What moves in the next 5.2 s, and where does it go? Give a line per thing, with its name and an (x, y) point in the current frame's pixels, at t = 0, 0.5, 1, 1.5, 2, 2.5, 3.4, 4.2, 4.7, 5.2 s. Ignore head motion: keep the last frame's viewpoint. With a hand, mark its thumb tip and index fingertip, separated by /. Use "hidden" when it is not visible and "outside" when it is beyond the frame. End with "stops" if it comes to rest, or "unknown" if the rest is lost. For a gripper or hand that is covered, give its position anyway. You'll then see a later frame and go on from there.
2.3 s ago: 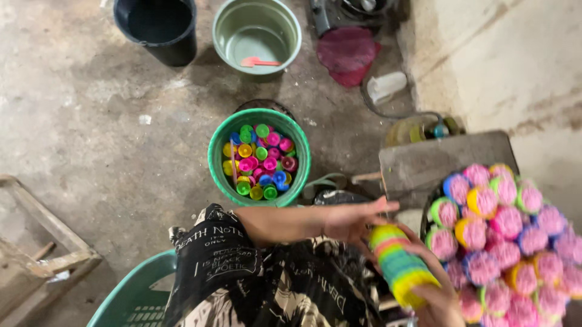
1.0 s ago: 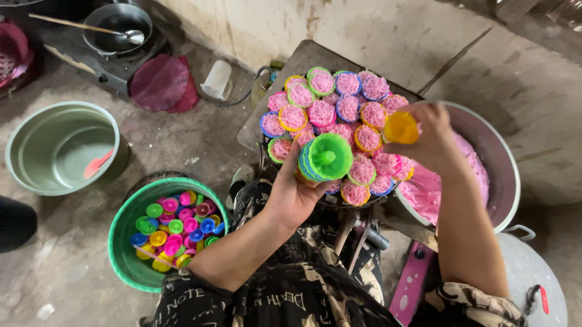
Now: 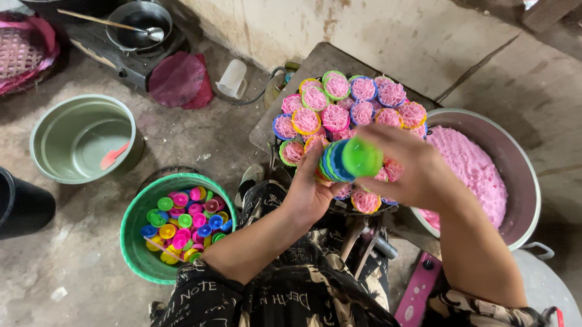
stack of colorful plastic molds: (335, 162) (308, 147) (329, 146) (299, 142) (294, 145) (296, 146) (281, 136) (299, 119) (285, 123) (283, 125)
green plastic mold: (362, 156) (379, 162) (377, 162) (374, 163) (374, 163) (384, 164) (381, 159) stops
blue plastic mold: hidden hidden (337, 144) (350, 140) (351, 147) stops
green plastic mold: hidden hidden hidden hidden hidden hidden (326, 121) (331, 128) (333, 131) (337, 126)
left hand: (313, 146)/(331, 145) (277, 136)/(297, 133) (303, 131)/(307, 127) (273, 131)/(281, 126) (267, 133)/(283, 130) (269, 135)/(285, 130) (257, 124)/(265, 125) (275, 106)/(278, 103) (261, 111)/(269, 111) (258, 111)/(270, 112)
right hand: (362, 183)/(359, 130) (374, 178)/(374, 132) (333, 170)/(325, 125) (349, 158)/(347, 125) (371, 151)/(373, 131) (398, 167)/(407, 172) (320, 141)/(324, 105) (293, 145)/(279, 93) (334, 120)/(331, 110) (337, 118)/(334, 110)

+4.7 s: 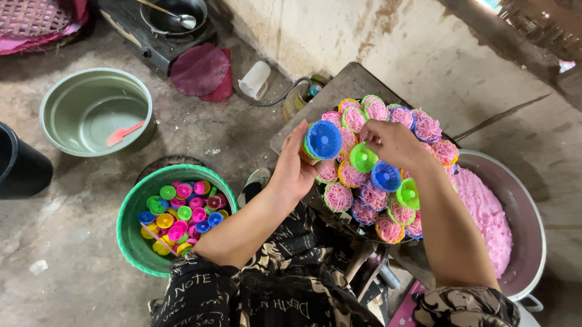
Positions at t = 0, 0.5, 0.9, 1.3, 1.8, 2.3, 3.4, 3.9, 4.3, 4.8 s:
stack of colorful plastic molds: (320, 142) (319, 144) (319, 145) (320, 146) (322, 146) (325, 126) (339, 119) (337, 120) (363, 118) (363, 115)
blue plastic mold: hidden hidden hidden hidden hidden (355, 112) (376, 127) stops
green plastic mold: hidden hidden hidden hidden hidden hidden (389, 105) (393, 121) stops
yellow plastic mold: hidden hidden hidden hidden hidden hidden hidden hidden (372, 121) (403, 106)
left hand: (300, 125)/(306, 127) (298, 125)/(308, 128) (299, 125)/(310, 127) (299, 129)/(308, 130) (303, 130)/(311, 130) (313, 112)/(311, 115) (331, 100)/(338, 103) (330, 101)/(336, 103) (368, 102)/(365, 98) (353, 95)/(365, 100)
right hand: (364, 146)/(363, 136) (366, 144)/(364, 136) (359, 171)/(355, 137) (358, 174)/(353, 141) (359, 155)/(362, 116) (355, 135)/(354, 92) (399, 102)/(397, 97) (398, 100)/(400, 92) (379, 108)/(386, 98) (417, 104)/(419, 101)

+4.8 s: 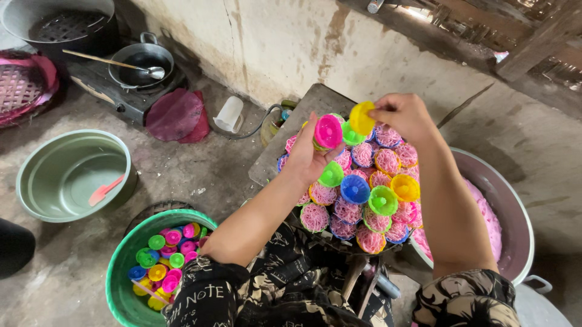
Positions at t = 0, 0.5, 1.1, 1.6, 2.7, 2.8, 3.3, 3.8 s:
stack of colorful plastic molds: (326, 134) (319, 138) (345, 135) (335, 138) (351, 140) (351, 140) hidden hidden
yellow plastic mold: (363, 118) (377, 137) stops
pink plastic mold: hidden hidden (391, 122) (395, 141) (400, 145) stops
yellow plastic mold: hidden hidden hidden hidden hidden hidden (387, 148) (391, 159)
left hand: (312, 117)/(325, 119) (303, 119)/(318, 125) (336, 118)/(340, 118) (328, 121)/(338, 125) (340, 119)/(349, 133) (341, 120)/(350, 134) (367, 132)/(368, 135) (365, 130)/(357, 120)
right hand: (374, 114)/(375, 111) (383, 127)/(388, 124) (387, 136)/(391, 110) (390, 156)/(395, 124) (414, 164)/(414, 162) (412, 164)/(412, 162) (388, 169)/(393, 135) (380, 176)/(389, 146)

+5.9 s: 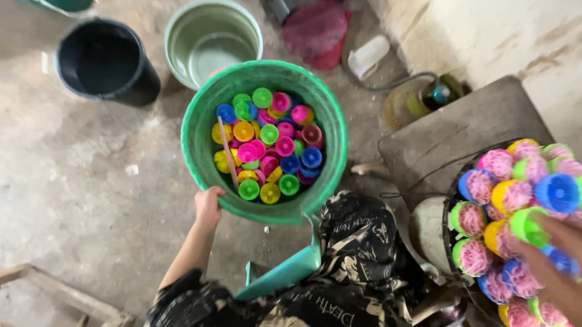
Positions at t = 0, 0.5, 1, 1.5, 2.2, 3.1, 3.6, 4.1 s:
green basin of molds: (265, 143) (291, 160) (258, 143) (269, 142) (277, 163) (342, 221) stops
dark pink plastic mold: hidden hidden (371, 113) (571, 215) outside (285, 157) hidden hidden
blue plastic mold: hidden hidden hidden (545, 210) (549, 223) (570, 224) stops
wooden dough press with metal tube: (438, 320) (438, 320) (438, 320) (438, 320) (438, 320) (438, 320) outside outside
wooden press plunger: (414, 300) (414, 300) (414, 300) (414, 300) (414, 300) (396, 306) (435, 317) outside
left hand: (222, 188)/(219, 185) (198, 201)/(202, 195) (207, 177)/(209, 176) (247, 164)/(244, 164) (265, 172)/(259, 175) (298, 160)/(290, 144) (332, 142)/(320, 122) outside

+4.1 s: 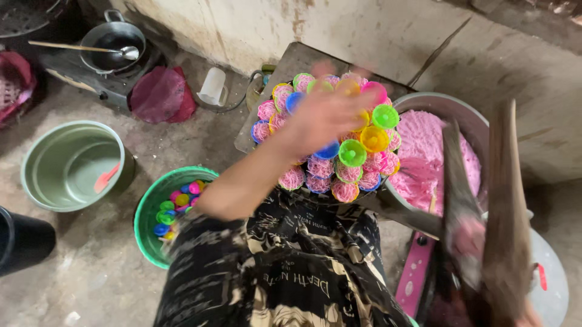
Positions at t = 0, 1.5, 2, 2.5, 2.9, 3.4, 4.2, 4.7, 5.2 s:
wooden dough press with metal tube: (461, 213) (392, 141) (387, 142) (404, 119) (418, 152) (383, 148) (351, 131) (343, 134) (348, 136)
wooden press plunger: (505, 213) (414, 131) (406, 132) (431, 108) (459, 120) (547, 237) (446, 174) (419, 169) (423, 169)
wooden spatula: (433, 202) (433, 202) (433, 202) (433, 202) (433, 202) (433, 202) (445, 212) (451, 217) (432, 212)
left hand: (343, 100)/(373, 81) (333, 24)/(371, 24) (322, 27)/(360, 31) (387, 104)/(404, 91) (413, 154)/(417, 138) (375, 166)/(379, 146) (389, 150)/(387, 129) (372, 156)/(375, 131) (373, 161)/(375, 140)
right hand: (488, 271)/(450, 217) (453, 163)/(439, 186) (440, 169)/(431, 175) (446, 163)/(418, 173) (442, 125)/(464, 129) outside (441, 213)/(442, 215) (449, 215)/(448, 218) (425, 204)/(430, 208)

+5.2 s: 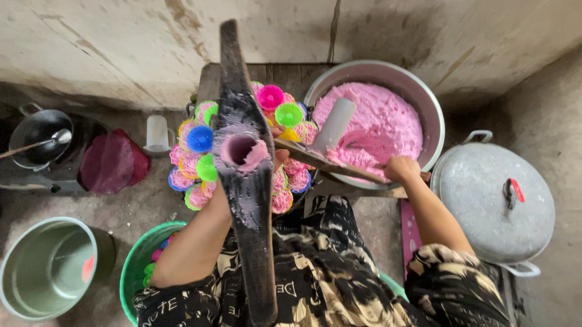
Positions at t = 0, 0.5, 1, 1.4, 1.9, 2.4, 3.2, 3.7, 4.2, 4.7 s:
wooden dough press with metal tube: (244, 154) (319, 113) (381, 114) (380, 116) (378, 109) (372, 110) (383, 111) (353, 82) (372, 87) (361, 87)
wooden press plunger: (327, 154) (345, 158) (349, 162) (353, 158) (357, 154) (351, 156) (354, 151) (364, 143) stops
wooden spatula: (393, 170) (441, 123) (477, 93) (459, 109) (509, 80) (459, 96) (451, 97) (470, 71) (440, 85) (430, 91)
left hand: (286, 163)/(278, 143) (330, 127)/(328, 112) (374, 119)/(374, 103) (376, 110)/(372, 100) (375, 105)/(370, 95) (370, 108)/(368, 94) (380, 110)/(371, 100) (361, 81)/(360, 72) (362, 83)/(360, 73) (365, 78)/(361, 70)
right hand: (383, 166)/(390, 167) (456, 135)/(448, 131) (482, 105)/(479, 84) (440, 112)/(429, 98) (489, 89)/(503, 74) (448, 106)/(453, 92) (441, 103)/(455, 93) (472, 92)/(485, 84) (436, 100)/(452, 95) (428, 102)/(436, 100)

